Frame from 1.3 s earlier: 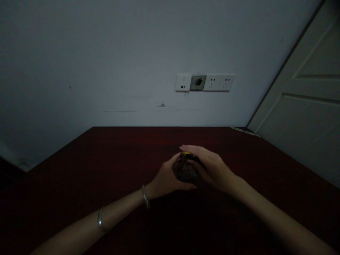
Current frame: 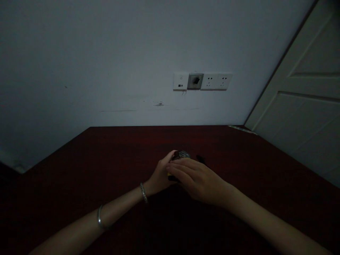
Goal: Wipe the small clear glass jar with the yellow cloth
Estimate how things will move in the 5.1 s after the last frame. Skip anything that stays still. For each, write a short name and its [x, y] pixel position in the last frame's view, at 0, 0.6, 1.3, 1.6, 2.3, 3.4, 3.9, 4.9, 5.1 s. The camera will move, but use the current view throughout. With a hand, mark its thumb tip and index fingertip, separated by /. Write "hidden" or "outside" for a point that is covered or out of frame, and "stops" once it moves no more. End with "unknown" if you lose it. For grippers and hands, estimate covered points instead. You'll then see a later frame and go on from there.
small clear glass jar: [181, 157] [176, 166] [179, 165] [181, 156] [177, 165] [175, 156] [177, 156] stops
yellow cloth with black edging: [186, 169] [180, 169] [185, 158] [186, 162] [184, 161] [191, 159] [189, 159] [193, 158] [192, 157]
left hand: [184, 179]/[179, 151] [188, 181]/[181, 153] [191, 182]/[182, 152] [181, 172]/[177, 152] [191, 183]/[183, 152] [185, 167]/[184, 158] [185, 164]/[185, 162] [188, 179]/[182, 149] [188, 181]/[182, 150]
right hand: [176, 179]/[167, 172] [182, 171]/[172, 165] [187, 161]/[178, 153] [176, 181]/[165, 174] [187, 165]/[176, 155] [182, 185]/[182, 141] [177, 173]/[179, 143] [178, 168]/[183, 141] [177, 169]/[182, 141]

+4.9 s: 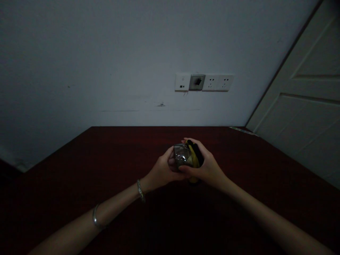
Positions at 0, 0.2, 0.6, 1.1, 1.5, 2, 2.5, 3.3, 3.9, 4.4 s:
small clear glass jar: [180, 157] [180, 157] [179, 158] [179, 161] [179, 163] [175, 161] [179, 164] [179, 156] [179, 169] [178, 165]
yellow cloth with black edging: [195, 157] [195, 156] [192, 160] [194, 160] [194, 161] [185, 169] [194, 160] [194, 163] [184, 163] [191, 162]
left hand: [190, 178]/[184, 148] [190, 180]/[184, 149] [189, 179]/[179, 150] [190, 181]/[180, 150] [190, 183]/[181, 150] [184, 179]/[179, 148] [187, 184]/[182, 152] [180, 164]/[181, 157] [189, 188]/[184, 155] unknown
right hand: [180, 167]/[185, 140] [180, 168]/[185, 140] [187, 154]/[183, 140] [189, 153]/[181, 143] [190, 160]/[181, 148] [184, 173]/[174, 162] [190, 162]/[180, 150] [176, 181]/[165, 174] [183, 167]/[176, 160] [178, 182]/[168, 175]

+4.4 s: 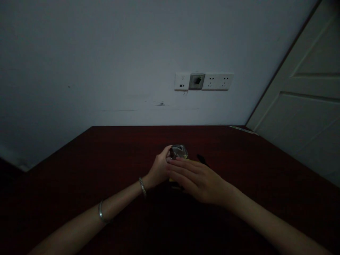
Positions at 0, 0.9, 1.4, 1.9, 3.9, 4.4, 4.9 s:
small clear glass jar: [178, 165] [176, 159] [178, 166] [181, 166] [179, 158] [178, 166] [177, 154]
yellow cloth with black edging: [190, 163] [191, 157] [187, 163] [195, 160] [196, 157] [189, 161] [193, 159]
right hand: [177, 182]/[167, 175] [190, 161]/[181, 149] [188, 166]/[178, 156] [194, 154]/[186, 146] [183, 176]/[173, 168] [190, 162]/[180, 155] [183, 179]/[171, 171]

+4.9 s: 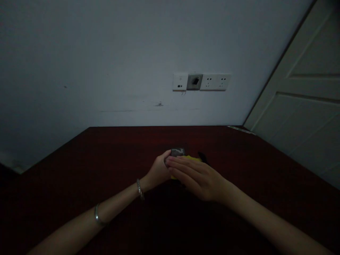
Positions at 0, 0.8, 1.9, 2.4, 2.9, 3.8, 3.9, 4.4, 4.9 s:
small clear glass jar: [176, 154] [175, 167] [176, 159] [179, 159] [175, 155] [176, 165] [176, 166] [179, 157] [176, 154]
yellow cloth with black edging: [191, 160] [195, 157] [190, 165] [195, 160] [189, 167] [183, 168] [182, 167] [188, 167] [186, 164]
left hand: [182, 166]/[179, 159] [187, 183]/[187, 156] [188, 174]/[184, 157] [187, 174]/[185, 160] [184, 169]/[182, 156] [188, 180]/[183, 156] [190, 181]/[184, 155] [176, 165]/[177, 151] [176, 161]/[177, 150]
right hand: [182, 181]/[169, 172] [183, 173]/[173, 165] [187, 167]/[178, 157] [196, 155]/[189, 144] [189, 170]/[178, 158] [186, 168]/[175, 159] [185, 167]/[174, 160] [174, 186]/[165, 180] [178, 180]/[167, 174]

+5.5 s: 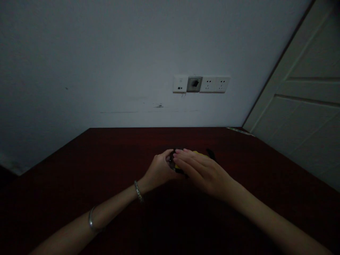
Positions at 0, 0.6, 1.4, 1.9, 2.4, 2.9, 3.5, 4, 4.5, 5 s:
small clear glass jar: [173, 161] [178, 159] [181, 163] [180, 163] [179, 160] [175, 163] [179, 167] [179, 167] [173, 164] [178, 168]
yellow cloth with black edging: [183, 169] [195, 162] [188, 162] [187, 161] [189, 159] [187, 165] [191, 161] [190, 160] [184, 162] [192, 160]
left hand: [186, 175]/[182, 155] [185, 176]/[181, 159] [182, 163]/[183, 171] [179, 166]/[185, 167] [187, 178]/[180, 152] [185, 177]/[178, 157] [188, 186]/[178, 157] [188, 184]/[179, 156] [185, 179]/[174, 154] [187, 183]/[175, 155]
right hand: [187, 171]/[172, 163] [191, 162]/[180, 152] [179, 180]/[178, 145] [177, 176]/[179, 143] [177, 168]/[182, 143] [183, 153]/[182, 143] [188, 145]/[185, 139] [185, 156]/[179, 143] [184, 168]/[173, 155] [187, 156]/[179, 145]

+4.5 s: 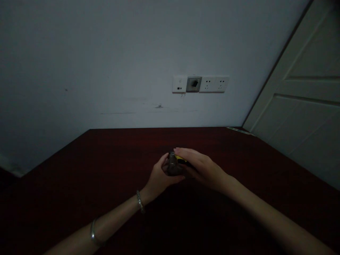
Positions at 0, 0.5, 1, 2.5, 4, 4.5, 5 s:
small clear glass jar: [173, 164] [177, 167] [171, 162] [177, 171] [170, 159] [173, 162] [174, 163]
yellow cloth with black edging: [183, 161] [191, 159] [177, 172] [183, 161] [187, 165] [189, 162] [192, 161]
left hand: [185, 178]/[174, 154] [187, 183]/[175, 154] [182, 175]/[175, 158] [187, 191]/[178, 156] [180, 168]/[176, 158] [183, 175]/[179, 158] [185, 177]/[180, 160]
right hand: [183, 167]/[172, 154] [186, 156]/[178, 144] [179, 176]/[168, 167] [187, 164]/[176, 155] [184, 167]/[176, 156] [186, 161]/[179, 151] [187, 160]/[181, 150]

